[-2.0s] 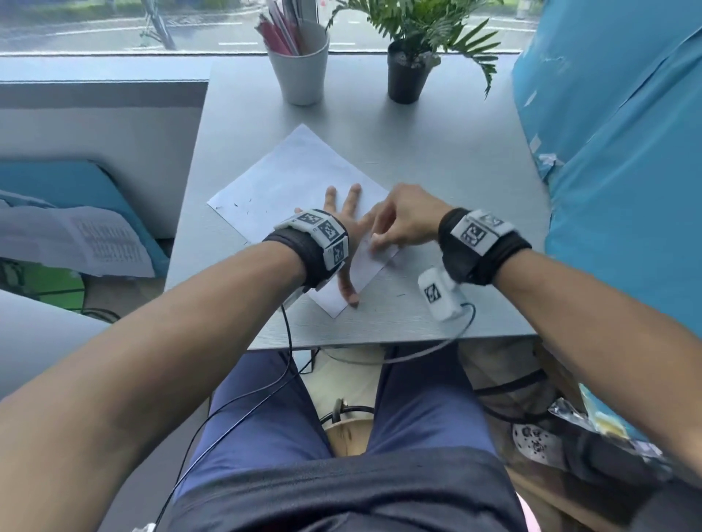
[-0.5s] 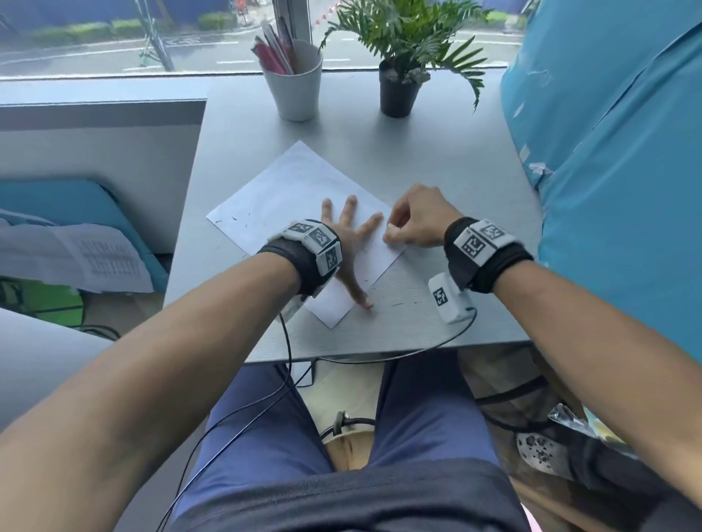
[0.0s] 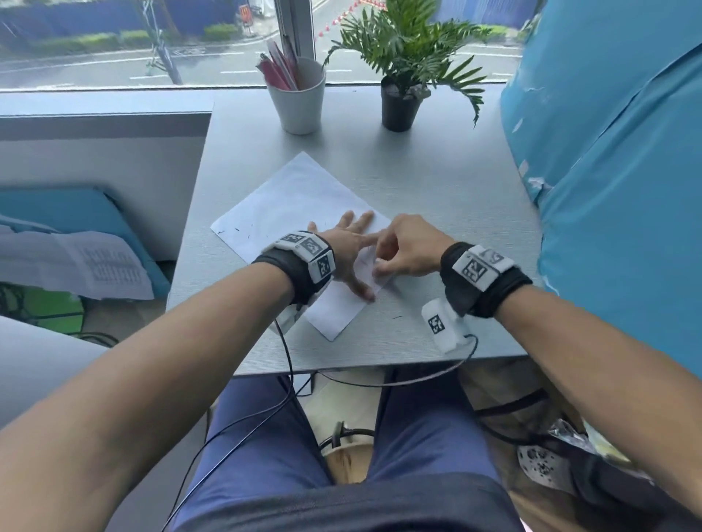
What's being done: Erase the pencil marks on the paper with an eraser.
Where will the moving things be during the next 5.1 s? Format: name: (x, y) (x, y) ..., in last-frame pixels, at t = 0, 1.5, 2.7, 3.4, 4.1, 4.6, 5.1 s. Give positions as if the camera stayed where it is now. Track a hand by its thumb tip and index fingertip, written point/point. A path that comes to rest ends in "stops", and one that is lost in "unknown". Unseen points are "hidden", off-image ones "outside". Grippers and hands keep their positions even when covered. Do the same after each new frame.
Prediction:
white sheet of paper: (307, 228) (308, 252) (291, 156) (339, 232) (319, 259) stops
small gray-white eraser: hidden (404, 237) (403, 147) (423, 227) hidden hidden hidden
left hand: (374, 303)/(390, 231) (255, 196)/(252, 190) (176, 126)/(161, 121) (276, 196)/(275, 197) (376, 272)/(367, 208) (376, 272)/(365, 203) (376, 273)/(364, 203)
right hand: (381, 269)/(386, 268) (401, 245)/(402, 240) (392, 151)/(401, 138) (419, 235)/(419, 232) (381, 226)/(384, 219) (371, 228)/(377, 233) (368, 237)/(370, 238)

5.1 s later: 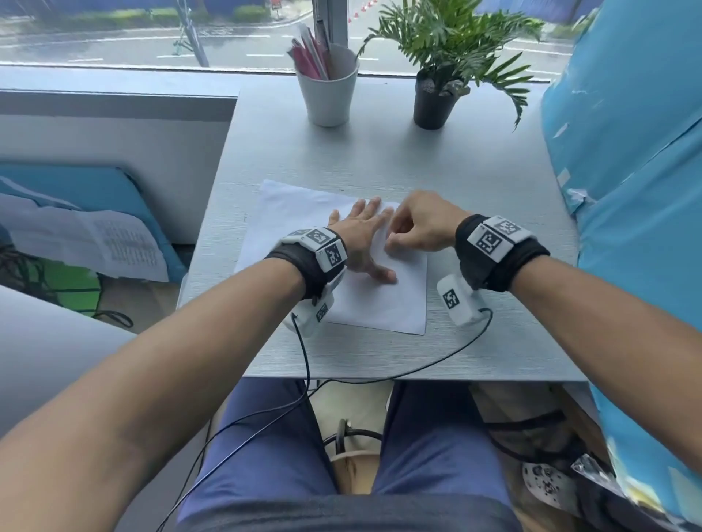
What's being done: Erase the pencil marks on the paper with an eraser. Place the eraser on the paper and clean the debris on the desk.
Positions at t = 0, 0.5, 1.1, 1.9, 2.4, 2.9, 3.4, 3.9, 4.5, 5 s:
white sheet of paper: (337, 259) (337, 259) (335, 275) (338, 275) (325, 239) (390, 111) (513, 239) (511, 251) stops
small gray-white eraser: hidden hidden (426, 238) (420, 240) (382, 206) (428, 226) (466, 244) (498, 258) stops
left hand: (396, 280)/(388, 204) (395, 282)/(385, 208) (376, 234)/(370, 186) (324, 239)/(307, 204) (310, 166)/(301, 168) (310, 114)/(326, 116) (474, 251)/(474, 260) (425, 348)/(442, 297) (478, 429)/(500, 356) (373, 315)/(375, 261)
right hand: (390, 242)/(392, 242) (417, 230)/(419, 225) (423, 247)/(420, 245) (420, 250)/(419, 247) (382, 214)/(382, 203) (513, 138)/(521, 141) (500, 259)/(497, 259) (502, 272)/(506, 239) (515, 305)/(508, 307) (507, 316)/(502, 310)

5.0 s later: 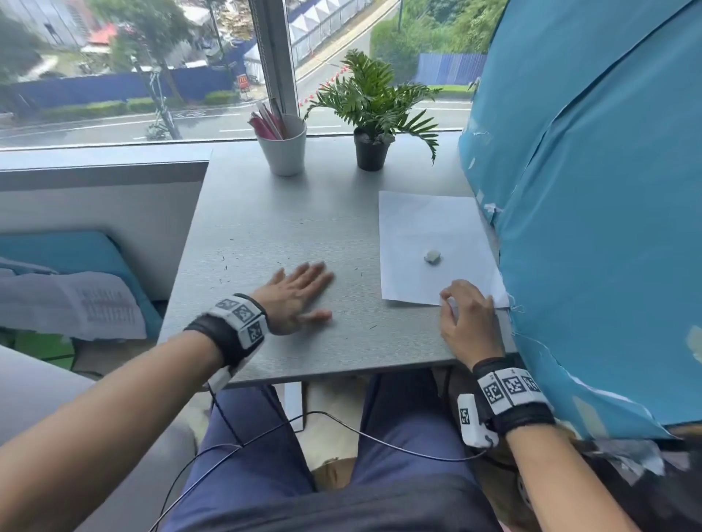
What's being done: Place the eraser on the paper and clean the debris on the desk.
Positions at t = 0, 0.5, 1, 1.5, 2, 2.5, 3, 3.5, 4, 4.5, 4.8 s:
left hand: (333, 316)/(333, 274) (359, 363)/(378, 314) (387, 340)/(394, 295) (399, 311)/(391, 267) (301, 269)/(268, 238) (355, 282)/(342, 247) (360, 374)/(375, 317) (303, 331)/(310, 275) (279, 306)/(275, 256) (299, 294)/(293, 252) (358, 292)/(346, 248)

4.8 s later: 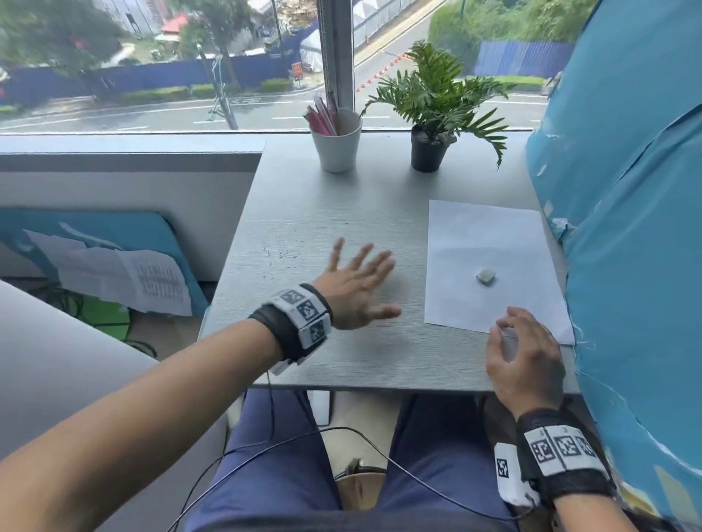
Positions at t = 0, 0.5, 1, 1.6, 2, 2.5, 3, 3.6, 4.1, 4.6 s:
left hand: (404, 306)/(394, 256) (332, 265)/(297, 232) (438, 269)/(426, 237) (414, 247)/(390, 211) (344, 246)/(321, 216) (325, 244)/(307, 211) (299, 300)/(295, 259) (275, 294)/(283, 249) (271, 329)/(292, 279) (346, 315)/(348, 267)

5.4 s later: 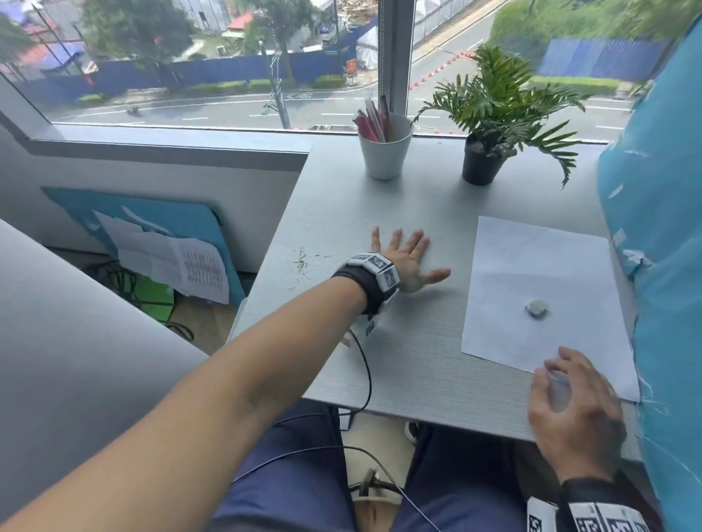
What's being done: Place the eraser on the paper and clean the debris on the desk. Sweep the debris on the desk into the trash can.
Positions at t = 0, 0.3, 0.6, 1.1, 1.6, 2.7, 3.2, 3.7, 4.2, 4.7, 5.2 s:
white plastic trash can: (238, 318) (238, 318) (238, 318) (238, 318) (238, 318) hidden hidden hidden (225, 328) (224, 323) (223, 331)
left hand: (449, 273)/(425, 237) (366, 268)/(320, 235) (444, 296)/(429, 248) (368, 268)/(334, 232) unknown

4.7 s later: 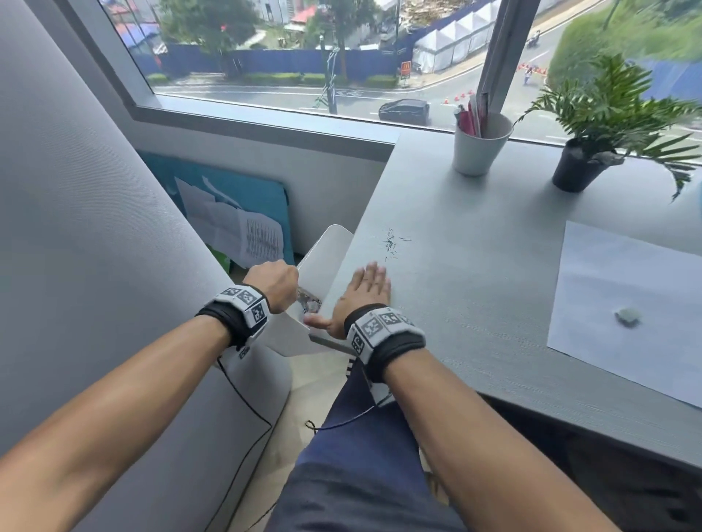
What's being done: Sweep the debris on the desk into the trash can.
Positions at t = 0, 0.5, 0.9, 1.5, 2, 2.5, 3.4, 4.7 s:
white plastic trash can: (313, 287) (312, 295) (315, 269) (317, 267) (317, 270) (316, 267) (315, 260) (302, 300)
left hand: (288, 281)/(283, 284) (290, 279)/(283, 288) (289, 258)/(284, 263) (297, 260)/(295, 261) (295, 260)/(293, 263) (294, 252)/(290, 259) (294, 248)/(290, 253) (282, 282)/(275, 289)
right hand: (306, 317)/(364, 268) (376, 287)/(440, 254) (283, 301)/(322, 254) (285, 291)/(318, 255) (310, 285)/(351, 242) (375, 242)/(422, 213) (295, 276)/(331, 245) (270, 366)/(324, 299)

